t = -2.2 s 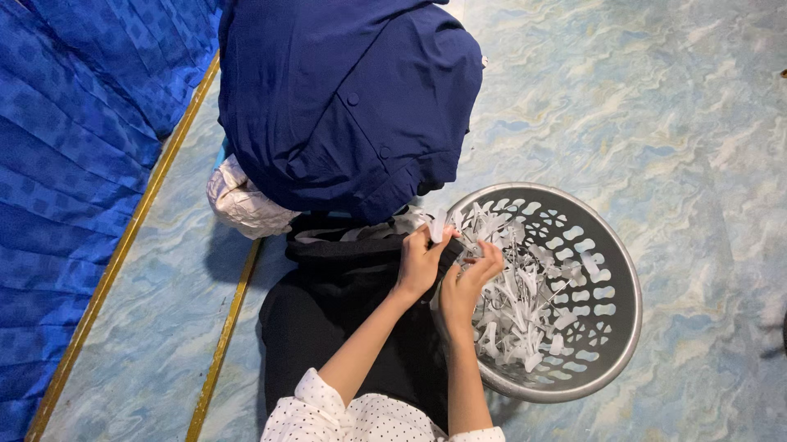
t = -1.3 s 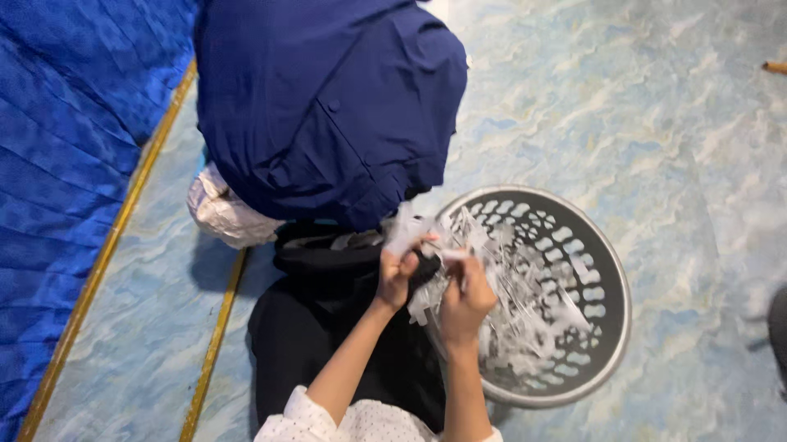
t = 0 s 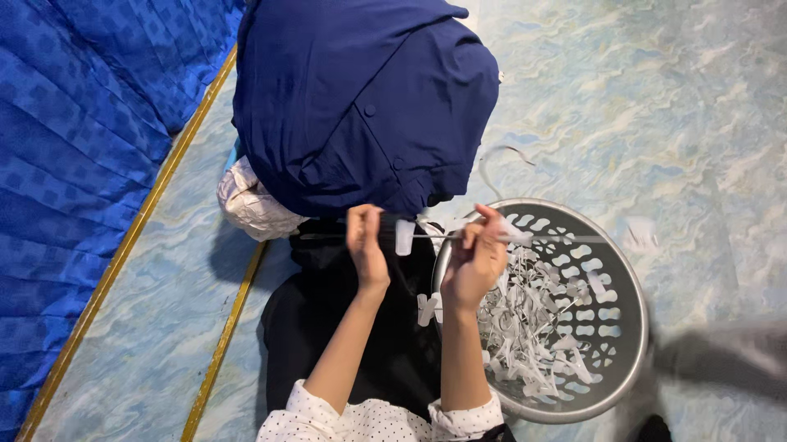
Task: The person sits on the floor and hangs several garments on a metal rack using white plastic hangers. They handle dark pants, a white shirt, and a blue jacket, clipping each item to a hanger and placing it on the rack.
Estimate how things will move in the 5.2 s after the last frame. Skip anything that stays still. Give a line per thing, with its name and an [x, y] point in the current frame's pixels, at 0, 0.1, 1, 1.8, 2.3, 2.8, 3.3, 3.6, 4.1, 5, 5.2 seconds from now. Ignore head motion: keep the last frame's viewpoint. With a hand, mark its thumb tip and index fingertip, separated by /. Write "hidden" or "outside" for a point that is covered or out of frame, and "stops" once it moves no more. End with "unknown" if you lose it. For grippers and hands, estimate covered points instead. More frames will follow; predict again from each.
black pants: [393, 276] [394, 268] [369, 280] [377, 251] [368, 226] [359, 215] [344, 255] [337, 264] [326, 267] [319, 273] [298, 252]
white clip hanger: [510, 235] [514, 242] [404, 242] [442, 263] [441, 236] [465, 205] [398, 211] [372, 215] [343, 211] [317, 208] [339, 204]
left hand: [367, 211]/[378, 210] [353, 208]/[368, 213] [389, 238]/[398, 219] [369, 184]/[367, 177] [320, 137]/[311, 135] [280, 117]/[271, 116] [333, 184]/[322, 179] [315, 206]/[318, 203] [305, 216]/[310, 214] [296, 205]/[296, 197] [245, 195]/[247, 186]
right hand: [498, 225]/[478, 206] [507, 231]/[486, 213] [391, 223]/[394, 195] [412, 240]/[461, 200] [420, 199]/[448, 170] [457, 143]/[484, 131] [382, 200]/[398, 174] [357, 209]/[375, 190] [340, 214]/[350, 203] [300, 215]/[317, 175] [317, 258]/[324, 249]

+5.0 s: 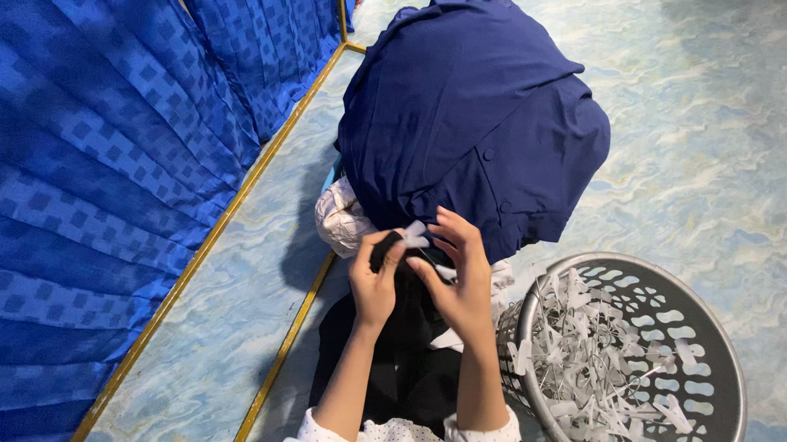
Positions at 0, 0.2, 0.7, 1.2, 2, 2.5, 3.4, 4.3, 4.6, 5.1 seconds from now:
black pants: [412, 313] [396, 290] [387, 290] [406, 293] [427, 315] [421, 327] [417, 321] [420, 324] [418, 324] [421, 316]
white clip hanger: [424, 252] [442, 249] [425, 236] [419, 231] [430, 262] [427, 255] [426, 252] [431, 264] [429, 260] [418, 266]
left hand: [401, 244]/[397, 235] [358, 229]/[357, 220] [317, 238]/[318, 227] [316, 234]/[322, 224] [407, 260]/[403, 245] [445, 263]/[448, 240] [430, 250]/[433, 239] [439, 265]/[439, 255] [443, 268]/[450, 247] [431, 260]/[422, 243]
right hand: [415, 258]/[438, 223] [414, 299]/[423, 291] [415, 263]/[451, 241] [463, 264]/[485, 259] [467, 260]/[486, 274] [446, 277]/[473, 269] [455, 267]/[463, 254] [457, 269]/[461, 262] [450, 273]/[460, 267] [461, 253]/[484, 231]

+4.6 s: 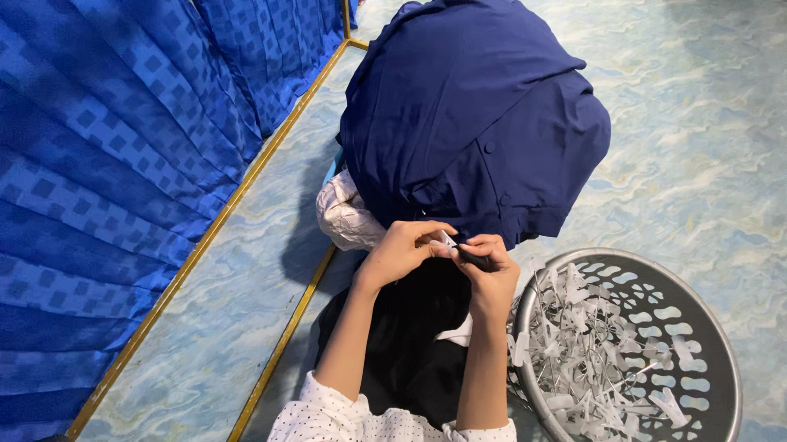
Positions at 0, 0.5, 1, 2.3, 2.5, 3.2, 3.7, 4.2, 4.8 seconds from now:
black pants: [421, 304] [422, 298] [418, 304] [288, 327] [235, 358] outside outside outside outside
white clip hanger: [433, 242] [422, 248] [417, 248] [185, 321] [68, 371] outside outside outside outside
left hand: [447, 250]/[453, 230] [435, 243]/[426, 227] [426, 275]/[420, 252] [204, 312]/[193, 309] [88, 360]/[89, 346] outside outside outside outside
right hand: [453, 256]/[463, 250] [465, 235]/[488, 214] [499, 237]/[510, 231] [248, 318]/[210, 290] [145, 379]/[107, 329] outside outside outside outside

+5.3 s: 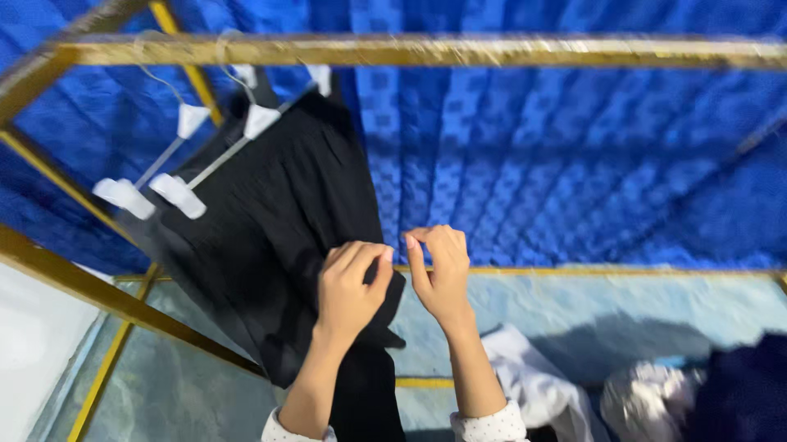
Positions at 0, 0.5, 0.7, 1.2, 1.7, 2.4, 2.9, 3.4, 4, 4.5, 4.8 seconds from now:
white shorts: [535, 387] [535, 387] [535, 387] [535, 387] [532, 407] outside outside outside outside outside outside
left hand: [389, 253]/[385, 254] [553, 437]/[550, 431] outside outside outside outside outside outside outside outside outside
right hand: [410, 242]/[410, 240] [568, 425]/[568, 422] outside outside outside outside outside outside outside outside outside

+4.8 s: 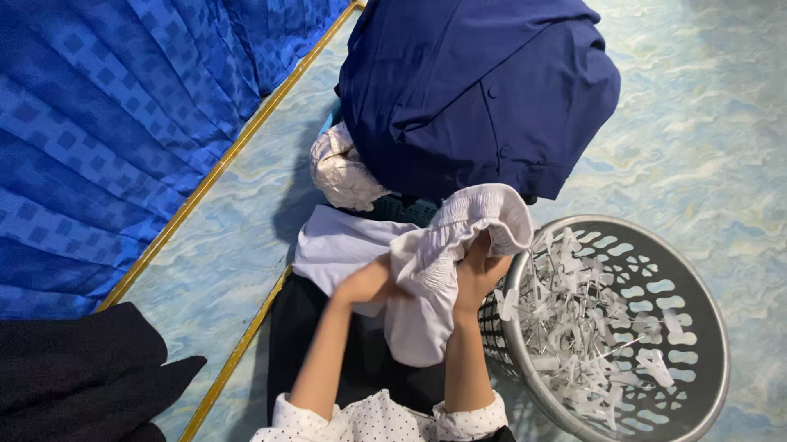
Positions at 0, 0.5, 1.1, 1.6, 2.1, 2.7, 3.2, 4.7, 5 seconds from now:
white shorts: [424, 270] [441, 277] [413, 240] [419, 235] [450, 260] [479, 260] [466, 253] [450, 266] [462, 264]
white clip hanger: hidden hidden hidden hidden hidden hidden [553, 307] [535, 298] [536, 303]
left hand: [406, 296]/[413, 263] [427, 270]/[438, 269] [335, 179]/[321, 164] [342, 190]/[339, 173] [402, 244]/[411, 241] [430, 234]/[414, 236] [431, 226]/[419, 228] [512, 280]/[527, 271] [523, 283]/[540, 278]
right hand: [486, 231]/[487, 222] [505, 235]/[522, 219] [500, 218]/[526, 223] [514, 234]/[546, 229] [494, 266]/[524, 263] [498, 292]/[502, 293] [522, 283]/[523, 297] [516, 266]/[531, 265] [555, 291]/[562, 281]

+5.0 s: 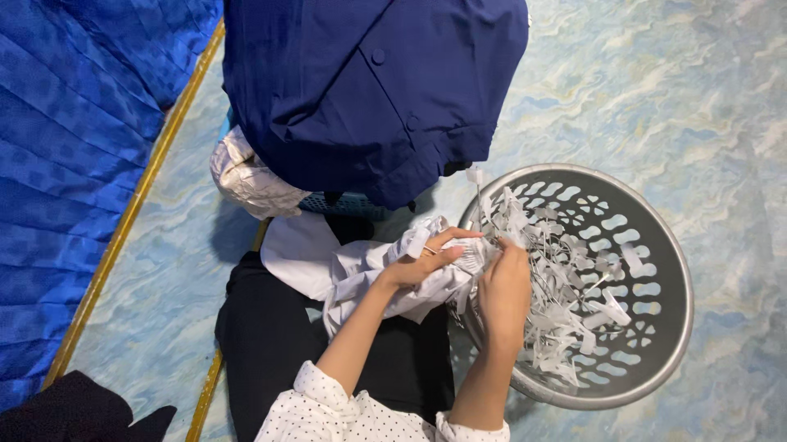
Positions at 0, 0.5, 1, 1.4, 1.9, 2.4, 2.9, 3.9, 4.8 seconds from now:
white shorts: [369, 273] [364, 270] [361, 269] [367, 268] [378, 269] [343, 287] [344, 286] [322, 264] [334, 265]
white clip hanger: [480, 268] [464, 269] [467, 264] [459, 268] [429, 267] [369, 283] [371, 288] [399, 246] [360, 296]
left hand: [461, 253]/[479, 240] [447, 259]/[462, 240] [445, 262]/[462, 235] [432, 253]/[451, 228] [397, 256]/[411, 225] [334, 268]/[341, 233] [328, 287]/[329, 261] [311, 219]/[303, 203] [307, 226]/[314, 206]
right hand: [495, 252]/[500, 238] [476, 244]/[483, 227] [489, 253]/[507, 214] [471, 249]/[483, 224] [436, 239]/[437, 212] [371, 250]/[375, 221] [283, 298]/[290, 271] [393, 249]/[404, 240] [353, 311]/[363, 304]

